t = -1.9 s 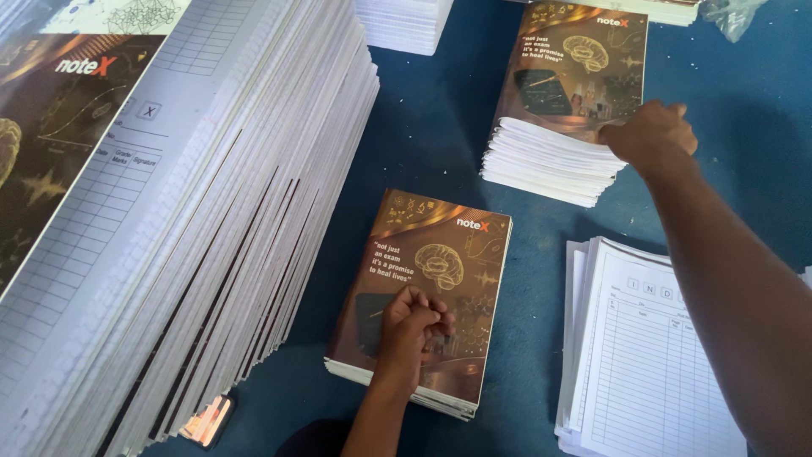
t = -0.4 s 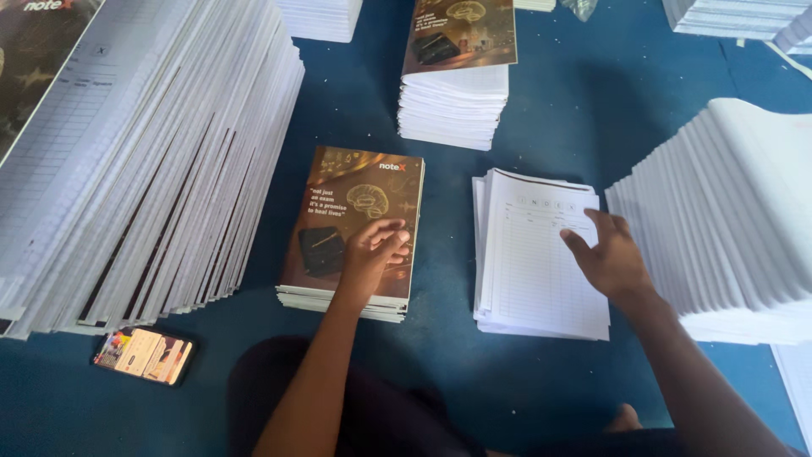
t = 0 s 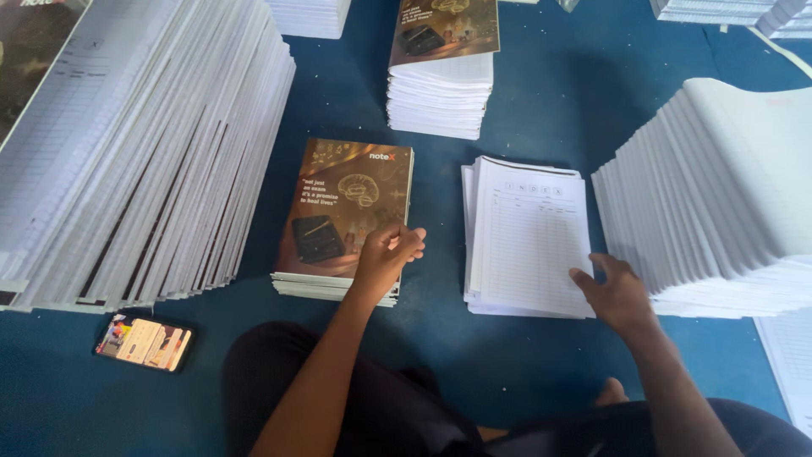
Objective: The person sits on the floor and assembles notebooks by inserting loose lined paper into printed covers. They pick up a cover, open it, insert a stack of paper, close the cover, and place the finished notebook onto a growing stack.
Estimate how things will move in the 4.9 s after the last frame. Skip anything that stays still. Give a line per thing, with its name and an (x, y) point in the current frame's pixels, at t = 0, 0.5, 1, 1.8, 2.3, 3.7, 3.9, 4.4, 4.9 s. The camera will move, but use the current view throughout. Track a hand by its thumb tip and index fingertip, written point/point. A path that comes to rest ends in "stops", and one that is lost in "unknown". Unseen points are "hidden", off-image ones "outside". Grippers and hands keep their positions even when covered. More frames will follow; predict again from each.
folded white index sheet: (535, 239) (535, 242) (536, 245) (549, 244) (539, 248) (488, 255) (489, 256) (494, 257) (500, 260)
left hand: (422, 233)/(418, 247) (438, 252)/(431, 267) (451, 276)/(460, 282) (555, 257)/(548, 269) (534, 272)/(529, 273) (394, 266)/(380, 245) (396, 268)/(382, 247) (377, 264)/(378, 263) (384, 265)/(386, 264)
right hand: (575, 274)/(597, 263) (567, 285)/(602, 271) (574, 290)/(590, 276) (555, 263)/(546, 266) (549, 267)/(542, 265) (581, 278)/(589, 282) (582, 281)/(591, 284) (586, 276)/(610, 261) (711, 225)/(715, 222)

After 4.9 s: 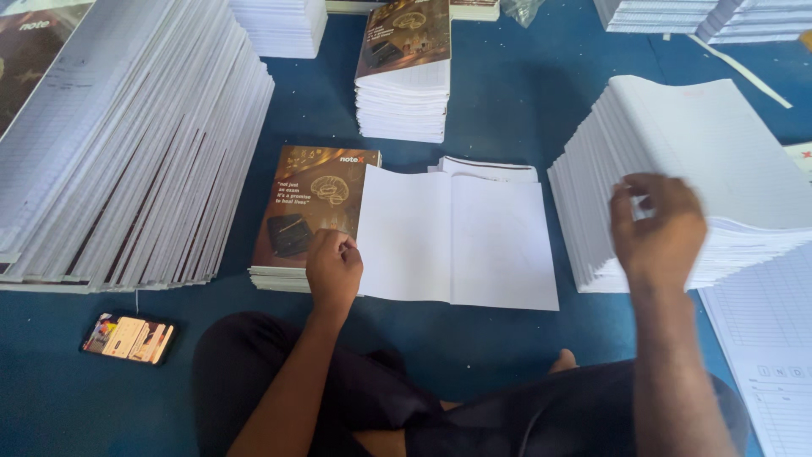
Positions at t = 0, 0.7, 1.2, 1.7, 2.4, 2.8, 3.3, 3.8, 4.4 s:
folded white index sheet: (453, 239) (453, 239) (453, 239) (453, 239) (453, 239) (453, 239) (453, 239) (405, 233) (413, 237)
bundle of lined paper: (708, 150) (720, 146) (692, 164) (654, 188) (569, 195) (490, 189) (493, 206) (495, 216) (508, 223)
left hand: (349, 248)/(351, 247) (378, 242)/(386, 241) (557, 193)/(564, 208) (579, 183)/(592, 197) (504, 189)/(516, 201) (462, 178)/(479, 184) (440, 200)/(451, 210) (385, 226)/(362, 210) (367, 232)/(365, 223)
right hand: (623, 191)/(626, 188) (673, 213)/(704, 192) (616, 218)/(644, 201) (584, 254)/(609, 257) (611, 241)/(653, 241) (549, 206)/(530, 224) (521, 223)/(528, 221) (517, 230)/(529, 213) (533, 238)/(542, 220)

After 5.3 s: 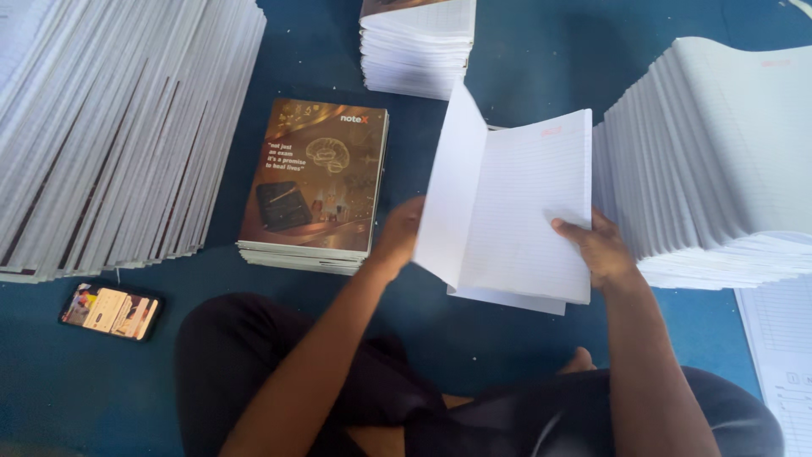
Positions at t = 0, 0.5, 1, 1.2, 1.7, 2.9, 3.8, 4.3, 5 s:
folded white index sheet: (450, 190) (485, 219) (474, 215) (469, 209) (465, 206) (465, 212) (492, 199) (487, 199) (472, 213)
bundle of lined paper: (529, 209) (541, 112) (530, 105) hidden hidden hidden hidden hidden hidden
left hand: (435, 215)/(443, 212) (429, 204)/(416, 187) (424, 194)/(428, 177) (419, 191)/(424, 172) (417, 189)/(418, 171) (423, 201)/(435, 203) (452, 193)/(459, 183) (438, 184)/(444, 174) (427, 194)/(430, 195)
right hand: (550, 225)/(563, 208) (535, 224)/(541, 211) (527, 223)/(525, 205) (523, 222)/(521, 206) (520, 229)/(519, 207) (507, 234)/(507, 214) (547, 195)/(516, 188) (550, 206)/(517, 197) (498, 229)/(505, 213)

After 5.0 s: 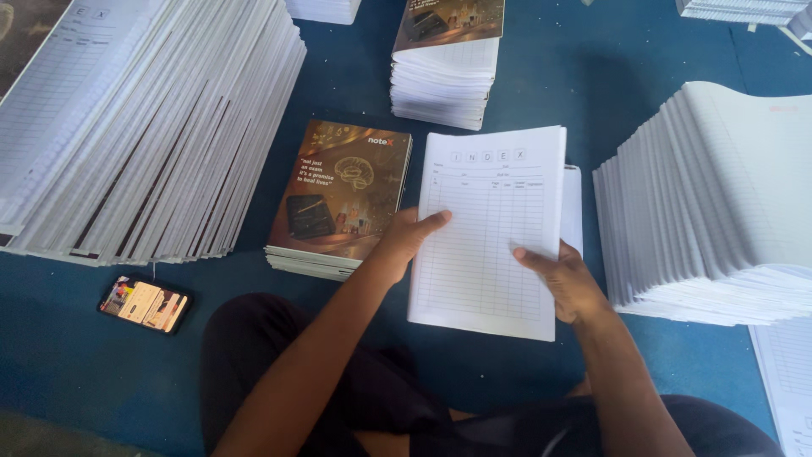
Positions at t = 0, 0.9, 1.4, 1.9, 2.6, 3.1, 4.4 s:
folded white index sheet: (488, 232) (524, 225) (531, 224) (546, 216) (549, 215) (557, 211) (496, 209)
brown noteX cover: (340, 189) (383, 198) (384, 197) (369, 199) (367, 193) (375, 195) (393, 194)
left hand: (447, 216)/(449, 217) (421, 297)/(405, 234) (407, 272)/(407, 249) (401, 243)/(391, 246) (399, 227)/(398, 243) (397, 221)/(390, 246) (429, 238)/(421, 245)
right hand: (513, 253)/(520, 239) (540, 246)/(550, 233) (546, 243)/(555, 234) (556, 239)/(563, 228) (558, 239)/(565, 228) (563, 235)/(570, 221) (497, 225)/(503, 210)

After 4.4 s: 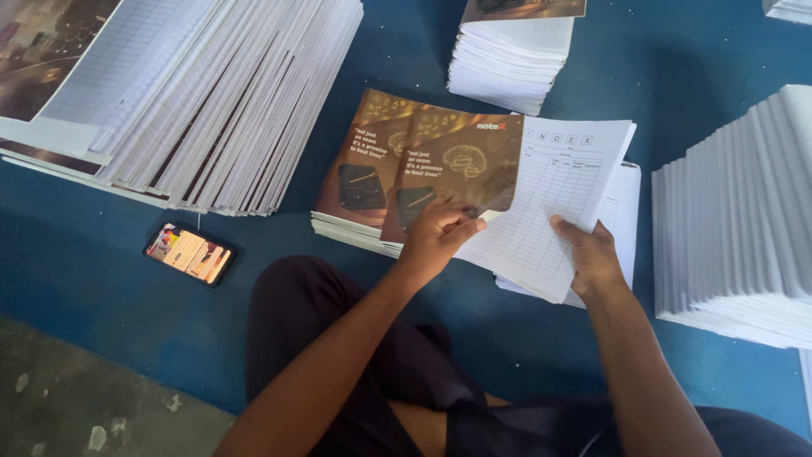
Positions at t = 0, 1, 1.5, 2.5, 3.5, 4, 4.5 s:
folded white index sheet: (552, 203) (580, 160) hidden hidden hidden hidden hidden
brown noteX cover: (454, 175) (488, 191) (506, 204) (517, 204) (521, 203) (519, 194) (509, 194)
left hand: (484, 224)/(474, 231) (431, 185)/(429, 156) (442, 190)/(438, 166) (449, 197)/(446, 171) (464, 209)/(475, 199) (461, 202)/(468, 195) (458, 203)/(465, 195)
right hand: (553, 220)/(557, 205) (541, 228)/(541, 213) (540, 230)/(539, 217) (546, 237)/(548, 221) (560, 230)/(559, 218) (579, 211)/(566, 199) (545, 222)/(549, 202)

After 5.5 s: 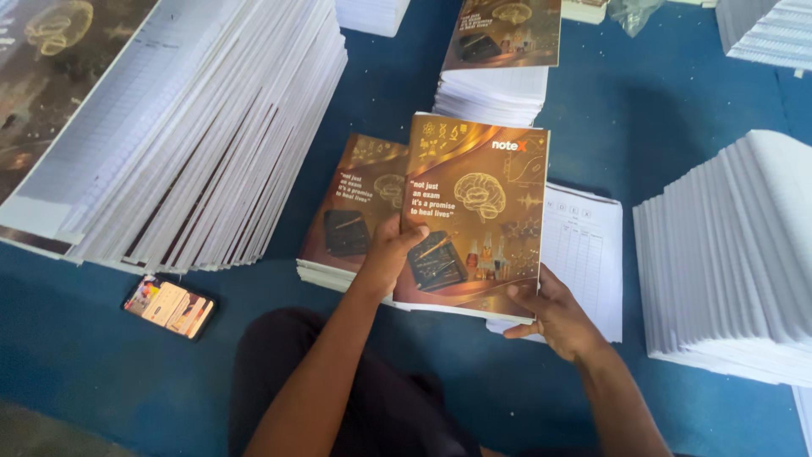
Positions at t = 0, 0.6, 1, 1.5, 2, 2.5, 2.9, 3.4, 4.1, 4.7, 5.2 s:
brown noteX cover: (473, 213) (507, 116) outside outside (507, 24) (500, 35) (499, 38) (501, 38) (506, 25) stops
left hand: (425, 229)/(429, 220) (395, 185)/(415, 193) (407, 189)/(427, 201) (411, 199)/(426, 204) (413, 203)/(424, 204) (413, 202)/(424, 205) (414, 202)/(426, 205) (415, 201)/(426, 201) (418, 200)/(432, 204) (434, 216)/(446, 219) (496, 310)/(503, 284)
right hand: (513, 285)/(514, 261) (552, 191)/(544, 184) (581, 37)/(574, 37) (556, 31)/(552, 34) (546, 64)/(545, 66) (532, 75)/(531, 80) (529, 90)/(552, 92) (529, 88)/(559, 73) (572, 92)/(605, 86) (574, 233)/(597, 220) (578, 321)/(605, 310)

